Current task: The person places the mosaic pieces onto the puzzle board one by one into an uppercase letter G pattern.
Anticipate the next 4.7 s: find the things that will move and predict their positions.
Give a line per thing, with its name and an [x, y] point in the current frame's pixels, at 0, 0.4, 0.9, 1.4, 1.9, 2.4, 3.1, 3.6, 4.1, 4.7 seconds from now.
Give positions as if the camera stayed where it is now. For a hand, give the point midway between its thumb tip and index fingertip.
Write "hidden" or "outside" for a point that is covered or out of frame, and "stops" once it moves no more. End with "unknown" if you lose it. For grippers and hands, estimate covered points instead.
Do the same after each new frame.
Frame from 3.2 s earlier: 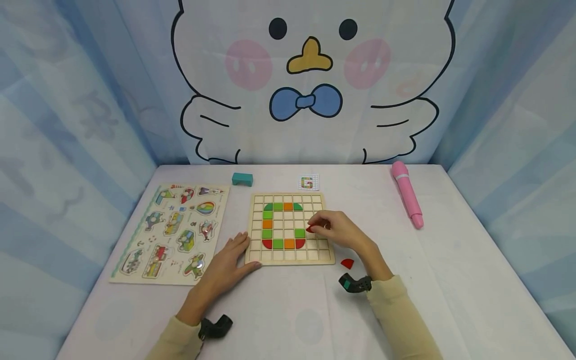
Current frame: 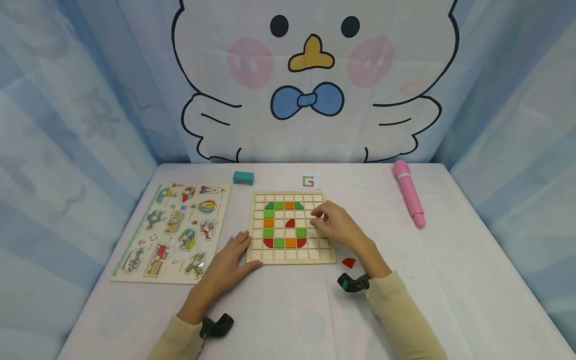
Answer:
red quarter-circle mosaic piece: [349, 262] [349, 262] [349, 262] [349, 264] [348, 258] [346, 255] [337, 243] [325, 236] [312, 228] [304, 222]
right hand: [313, 218] [324, 225] [334, 238] [341, 255] [344, 259] [344, 260] [336, 247] [324, 238] [312, 228] [304, 222]

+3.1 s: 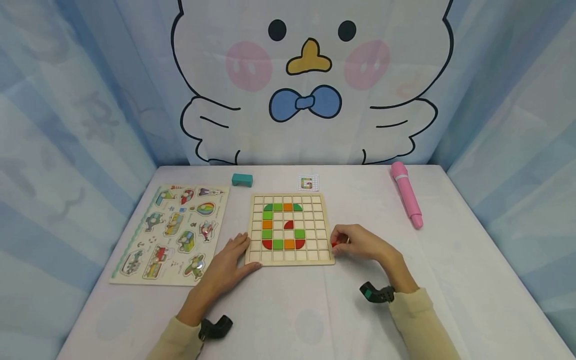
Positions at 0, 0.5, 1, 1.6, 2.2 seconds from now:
red quarter-circle mosaic piece: [335, 244] [323, 237] [310, 230] [302, 223] [298, 224]
right hand: [334, 248] [322, 239] [310, 229] [303, 223] [300, 222]

